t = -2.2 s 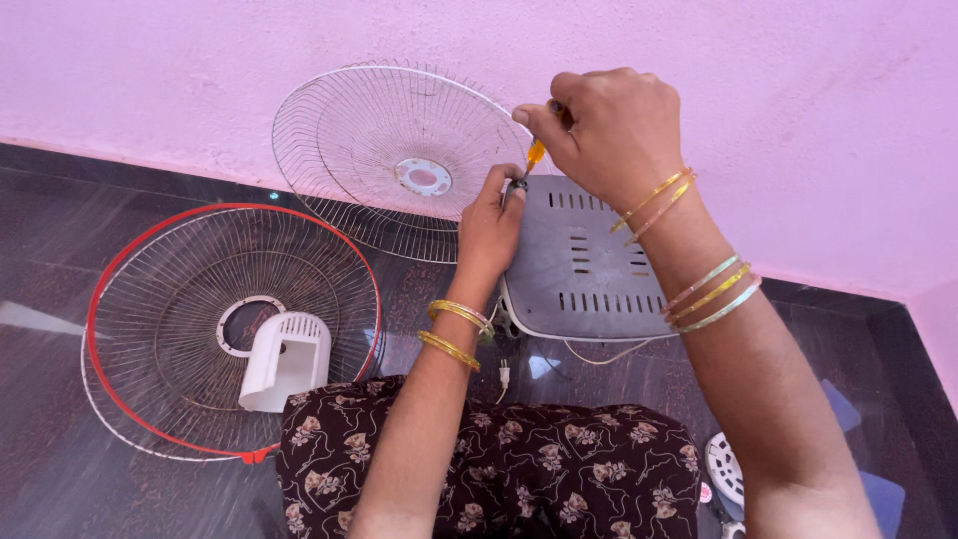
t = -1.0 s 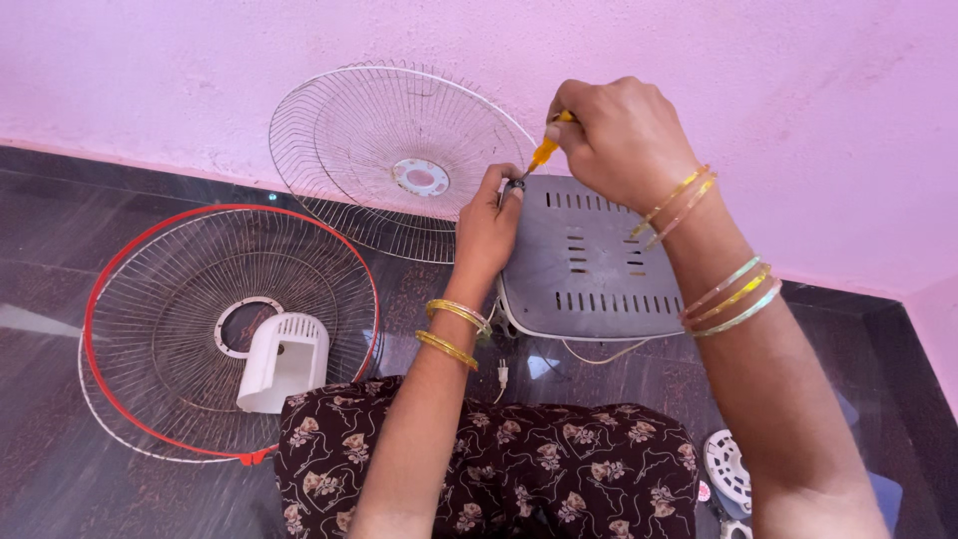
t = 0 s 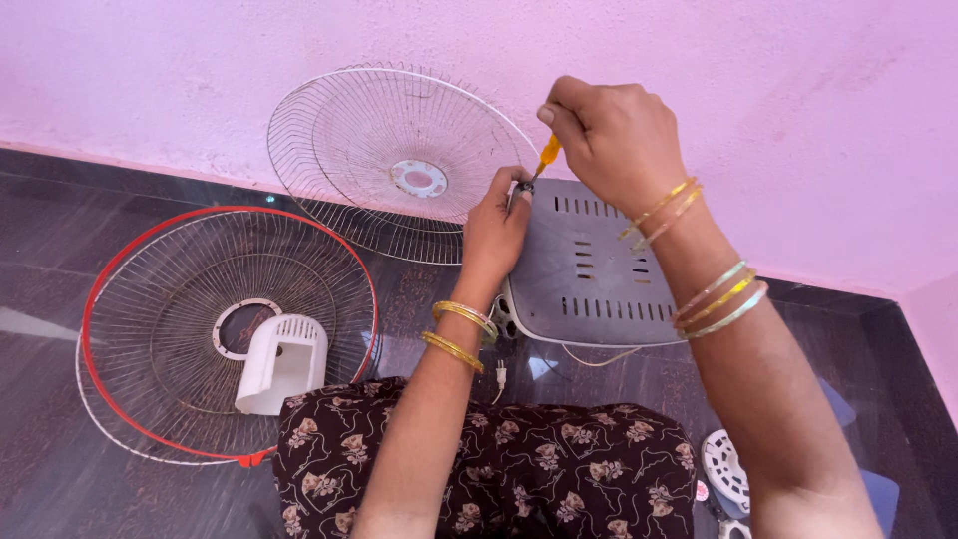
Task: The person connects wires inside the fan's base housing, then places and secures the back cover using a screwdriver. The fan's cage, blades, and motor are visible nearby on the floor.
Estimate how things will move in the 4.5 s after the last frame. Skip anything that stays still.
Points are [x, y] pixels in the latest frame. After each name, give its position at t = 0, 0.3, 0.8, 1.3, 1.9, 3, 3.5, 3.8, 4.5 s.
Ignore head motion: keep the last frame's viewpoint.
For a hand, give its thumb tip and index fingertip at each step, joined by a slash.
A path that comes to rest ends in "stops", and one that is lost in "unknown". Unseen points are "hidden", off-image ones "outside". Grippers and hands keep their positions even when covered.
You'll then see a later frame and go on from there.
right hand: [545, 106]/[558, 115] [580, 134]/[579, 121] [542, 121]/[583, 131] [562, 132]/[548, 119] [552, 124]/[580, 127] [545, 135]/[578, 133] [544, 125]/[573, 126] [550, 122]/[561, 112] [563, 142]/[568, 133]

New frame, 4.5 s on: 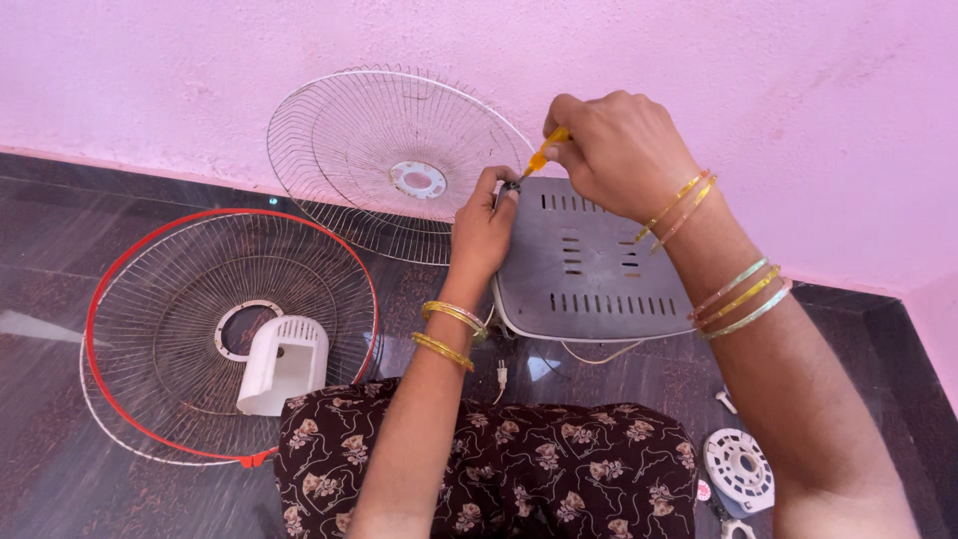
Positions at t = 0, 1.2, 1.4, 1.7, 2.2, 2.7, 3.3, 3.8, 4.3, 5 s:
right hand: [556, 144]/[561, 135] [565, 147]/[560, 135] [544, 146]/[571, 145] [536, 149]/[571, 155] [532, 142]/[541, 145] [562, 153]/[555, 138] [568, 156]/[555, 145] [562, 153]/[557, 143] [543, 142]/[573, 140] [561, 151]/[570, 126]

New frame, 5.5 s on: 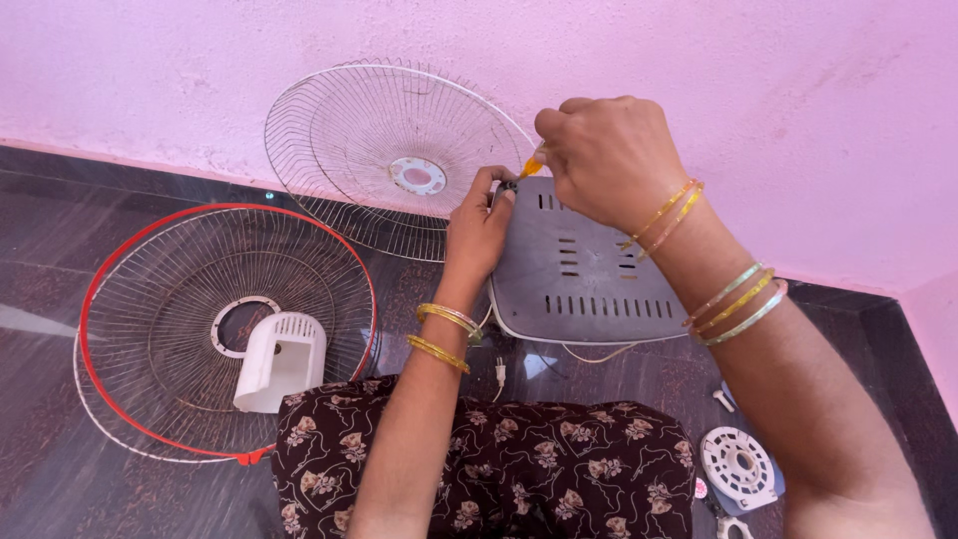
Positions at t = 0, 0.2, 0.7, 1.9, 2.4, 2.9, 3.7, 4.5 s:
yellow-handled screwdriver: [537, 160] [540, 161] [554, 158] [542, 166] [543, 181] [574, 174] [552, 187] [560, 191]
left hand: [508, 192]/[508, 178] [508, 194]/[507, 180] [511, 194]/[510, 180] [517, 196]/[516, 180] [488, 192]/[485, 176] [489, 194]/[477, 174] [489, 192]/[466, 170] [513, 237]/[475, 178]
right hand: [548, 151]/[561, 143] [541, 144]/[574, 145] [567, 145]/[578, 112] [543, 153]/[567, 154] [555, 163]/[584, 182] [599, 172]/[624, 179] [548, 255]/[553, 195] [538, 259]/[540, 204]

